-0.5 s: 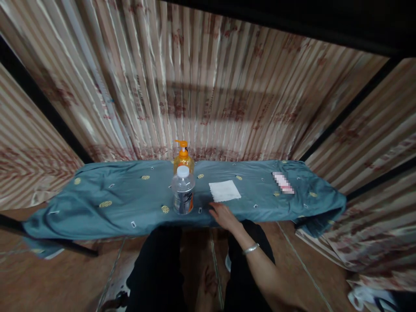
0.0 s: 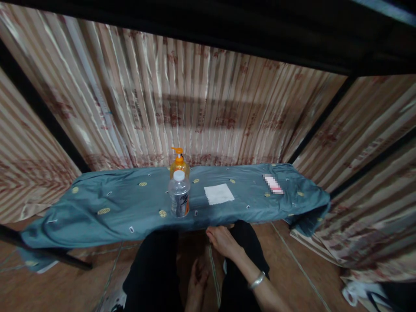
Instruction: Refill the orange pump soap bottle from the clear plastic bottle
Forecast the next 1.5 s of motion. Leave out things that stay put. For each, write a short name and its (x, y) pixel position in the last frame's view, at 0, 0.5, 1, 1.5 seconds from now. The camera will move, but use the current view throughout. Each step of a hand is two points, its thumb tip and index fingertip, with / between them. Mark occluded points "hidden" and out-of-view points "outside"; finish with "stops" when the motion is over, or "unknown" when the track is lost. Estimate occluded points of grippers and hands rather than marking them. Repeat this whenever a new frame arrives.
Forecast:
right hand: (210, 234)/(208, 241) (217, 257)/(214, 267) (200, 190)/(198, 183) (182, 163)/(186, 162)

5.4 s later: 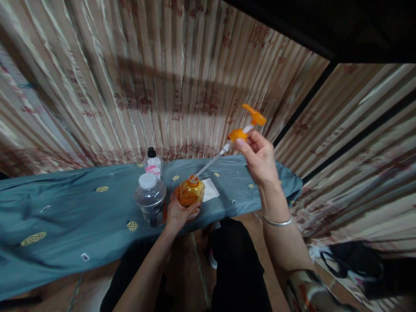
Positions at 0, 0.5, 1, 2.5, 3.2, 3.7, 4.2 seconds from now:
orange soap bottle: (191, 193) (191, 195) (190, 196) (202, 177) stops
orange pump head with tube: (243, 131) (268, 136) (210, 169) (215, 175) stops
right hand: (235, 140)/(234, 136) (256, 140)/(263, 136) (214, 171)/(209, 169) (197, 184)/(206, 176) (145, 203)/(159, 173) (134, 186)/(141, 176) (134, 185)/(136, 184)

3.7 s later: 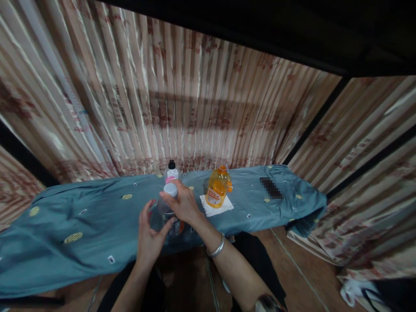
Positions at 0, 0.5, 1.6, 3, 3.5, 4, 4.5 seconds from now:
clear plastic bottle with orange label: (170, 213) (168, 210) (170, 211) (171, 210) (173, 207) stops
white bottle cap: (170, 190) (169, 189) hidden (167, 189) (178, 183) (244, 210) (246, 212)
right hand: (160, 193)/(165, 185) (159, 193)/(160, 192) (162, 190)/(152, 174) (168, 196)/(160, 187) (173, 193)/(168, 187) (243, 211)/(245, 207) (213, 218)/(215, 203)

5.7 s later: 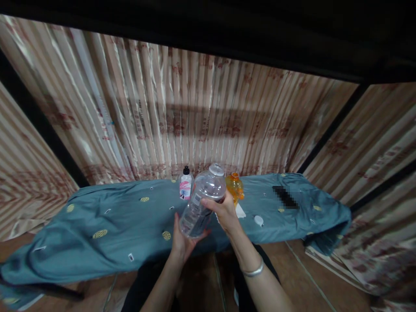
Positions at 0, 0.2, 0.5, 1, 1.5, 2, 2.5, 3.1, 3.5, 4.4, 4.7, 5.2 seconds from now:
clear plastic bottle with orange label: (202, 202) (202, 198) (204, 199) (197, 196) (194, 196) (191, 200) (192, 201) (192, 201) (190, 201) (192, 197) stops
left hand: (179, 210)/(195, 209) (179, 211)/(192, 205) (184, 209)/(189, 204) (180, 207)/(183, 203) (178, 206)/(182, 203) (174, 208)/(177, 205) (175, 208)/(176, 205) (178, 206)/(177, 204) (177, 206)/(175, 205) (186, 209)/(180, 203) (187, 209)/(179, 201) (188, 207)/(179, 200)
right hand: (200, 199)/(206, 184) (201, 194)/(207, 181) (204, 194)/(209, 180) (238, 183)/(250, 168) (226, 197)/(232, 184) (224, 197)/(228, 186) (221, 197)/(226, 183) stops

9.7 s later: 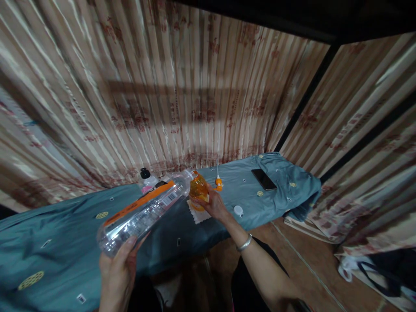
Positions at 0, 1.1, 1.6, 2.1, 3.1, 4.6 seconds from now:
clear plastic bottle with orange label: (144, 215) (145, 208) (147, 209) (149, 208) stops
left hand: (139, 227)/(128, 219) (138, 224)/(124, 214) (141, 226)/(129, 217) (139, 224)/(127, 217) (142, 223)/(121, 212) (142, 223)/(129, 215)

